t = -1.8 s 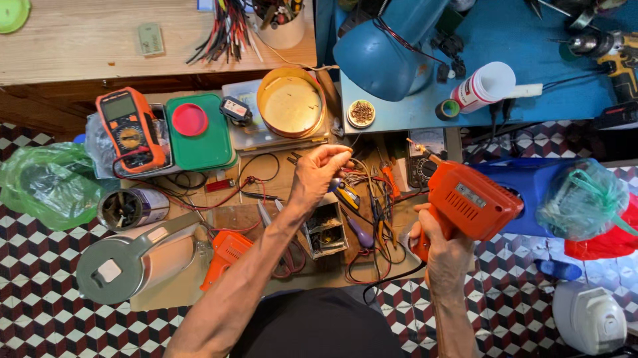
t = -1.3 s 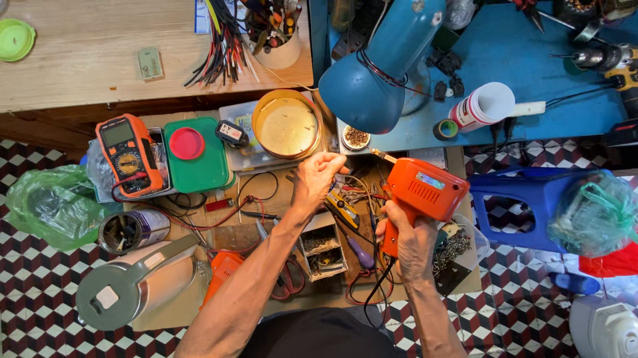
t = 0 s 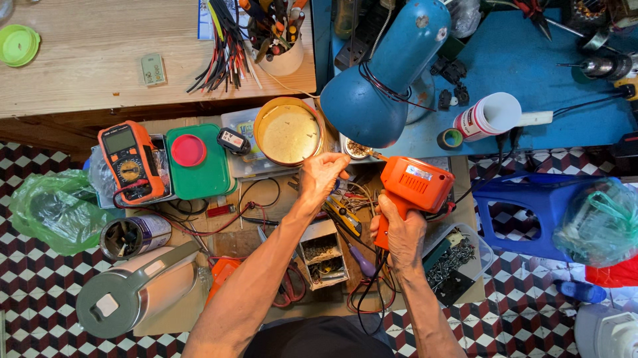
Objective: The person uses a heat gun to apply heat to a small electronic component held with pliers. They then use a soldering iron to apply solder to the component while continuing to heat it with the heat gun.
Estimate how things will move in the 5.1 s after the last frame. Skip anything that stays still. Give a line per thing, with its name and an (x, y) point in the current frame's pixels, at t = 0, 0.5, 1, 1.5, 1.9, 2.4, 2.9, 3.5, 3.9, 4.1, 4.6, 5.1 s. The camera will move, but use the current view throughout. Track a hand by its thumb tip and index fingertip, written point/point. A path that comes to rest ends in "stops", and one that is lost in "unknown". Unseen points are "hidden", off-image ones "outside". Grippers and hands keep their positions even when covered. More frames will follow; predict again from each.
orange soldering gun with label: (414, 186) (414, 186) (415, 184) (415, 184) (416, 183) (412, 184) (409, 189) (420, 184) (423, 179) (422, 183) (405, 201) (398, 205)
small blue solder wire spool: hidden hidden hidden hidden hidden (343, 183) (342, 182) (304, 204) (281, 217) stops
left hand: (348, 159)/(347, 158) (349, 159)/(348, 158) (350, 158)/(351, 158) (348, 158)/(350, 157) (348, 156)/(350, 158) (350, 152)/(351, 156) (352, 149)/(353, 154) (293, 185)/(294, 187) (281, 198)/(263, 188) (284, 213)/(260, 201) (291, 244)/(273, 232) (284, 247)/(268, 237)
right hand: (383, 199)/(381, 196) (383, 199)/(381, 196) (384, 199)/(382, 196) (384, 198)/(383, 196) (384, 198)/(382, 197) (381, 200)/(379, 203) (377, 203)/(378, 203) (388, 196)/(385, 205) (391, 194)/(388, 202) (391, 200)/(392, 198) (403, 221)/(405, 211) (400, 218)/(405, 210)

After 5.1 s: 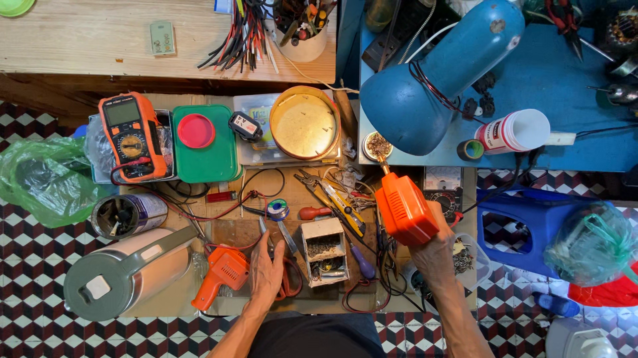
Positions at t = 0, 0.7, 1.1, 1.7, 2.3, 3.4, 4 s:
orange soldering gun with label: (405, 209) (425, 221) (435, 197) (435, 189) (435, 189) (445, 191) (438, 189)
right hand: (405, 223)/(411, 215) (415, 238)/(416, 227) (400, 212)/(404, 204) (403, 201)/(399, 204) (402, 200)/(399, 204) (411, 203)/(405, 212) (405, 201)/(404, 201)

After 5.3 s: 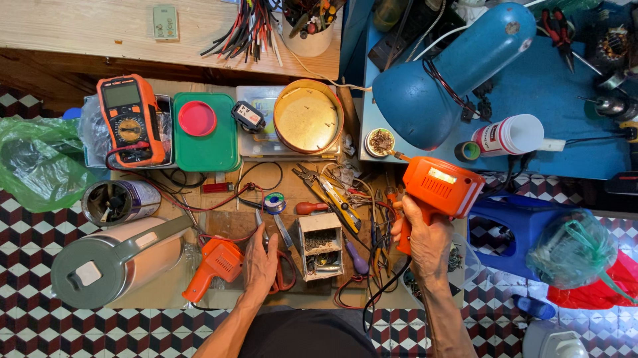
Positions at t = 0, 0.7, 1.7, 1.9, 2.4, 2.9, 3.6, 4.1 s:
orange soldering gun with label: (440, 189) (433, 218) (445, 193) (441, 189) (430, 195) (427, 199) (415, 204) (450, 206)
left hand: (276, 232)/(262, 220) (274, 232)/(261, 219) (279, 232)/(283, 225) (257, 301)/(302, 310) unknown
right hand: (407, 200)/(399, 205) (406, 231)/(419, 218) (408, 206)/(402, 203) (408, 195)/(396, 198) (406, 197)/(395, 194) (415, 199)/(401, 192) (419, 197)/(394, 194) (410, 211)/(406, 201)

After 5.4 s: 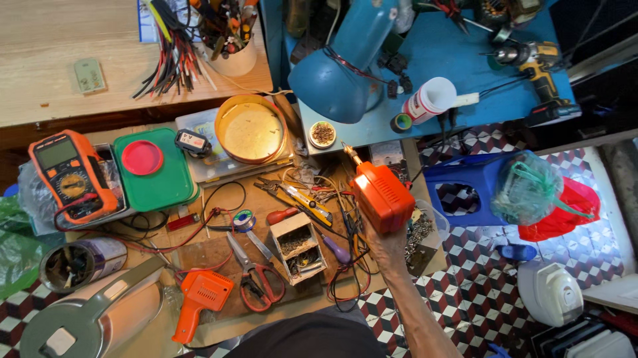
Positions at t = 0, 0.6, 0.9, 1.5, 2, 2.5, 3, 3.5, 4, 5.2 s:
orange soldering gun with label: (383, 197) (399, 261) (433, 222) (455, 144) (345, 229) (334, 198) (339, 191) (361, 202) (374, 202) (375, 203)
right hand: (362, 217)/(378, 199) (430, 266)/(438, 241) (452, 234)/(466, 216) (458, 162)/(475, 153) (376, 225)/(369, 213) (365, 192)/(359, 184) (347, 197)/(339, 173) (352, 209)/(345, 194) (367, 201)/(347, 194) (372, 196)/(349, 190)

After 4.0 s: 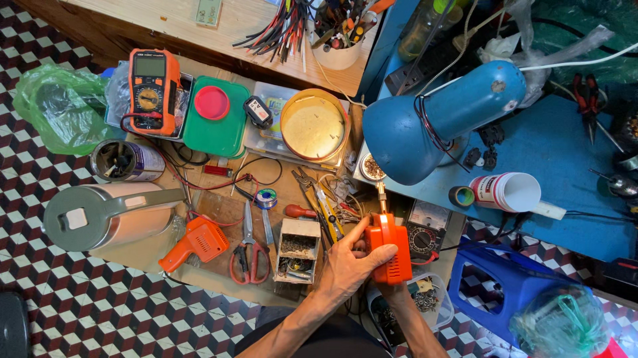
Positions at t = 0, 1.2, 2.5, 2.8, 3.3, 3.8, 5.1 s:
orange soldering gun with label: (389, 250) (389, 251) (406, 256) (440, 248) (429, 239) (420, 251) (423, 246)
left hand: (388, 250)/(366, 218) (390, 252)/(365, 218) (398, 255)/(386, 223) (373, 243)/(362, 221) (332, 249)/(323, 233) (335, 252)/(320, 231) (334, 260)/(321, 233)
right hand: (383, 244)/(369, 225) (391, 243)/(373, 222) (391, 258)/(386, 240) (401, 251)/(401, 254) (401, 241)/(407, 233) (398, 253)/(399, 243) (397, 251)/(407, 238)

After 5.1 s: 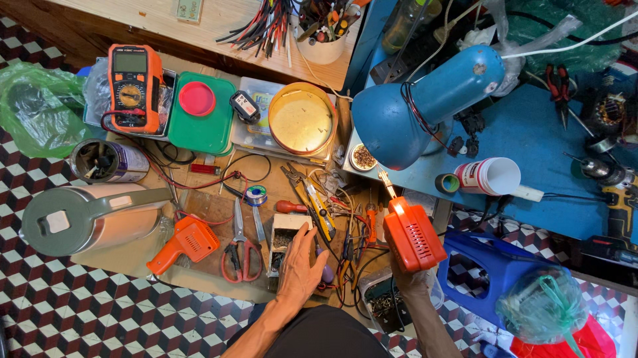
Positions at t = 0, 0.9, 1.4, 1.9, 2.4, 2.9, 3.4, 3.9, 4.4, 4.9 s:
orange soldering gun with label: (413, 235) (411, 229) (405, 203) (404, 208) (404, 208) (415, 215) (407, 216) (405, 217) (395, 220) (413, 224)
right hand: (387, 241)/(397, 228) (386, 238)/(393, 222) (378, 213)/(383, 207) (377, 220)/(387, 211) (375, 219)/(384, 212) (383, 221)/(399, 212) (379, 231)/(383, 222) (375, 229)/(384, 215) (369, 231)/(368, 214) (381, 225)/(383, 224)

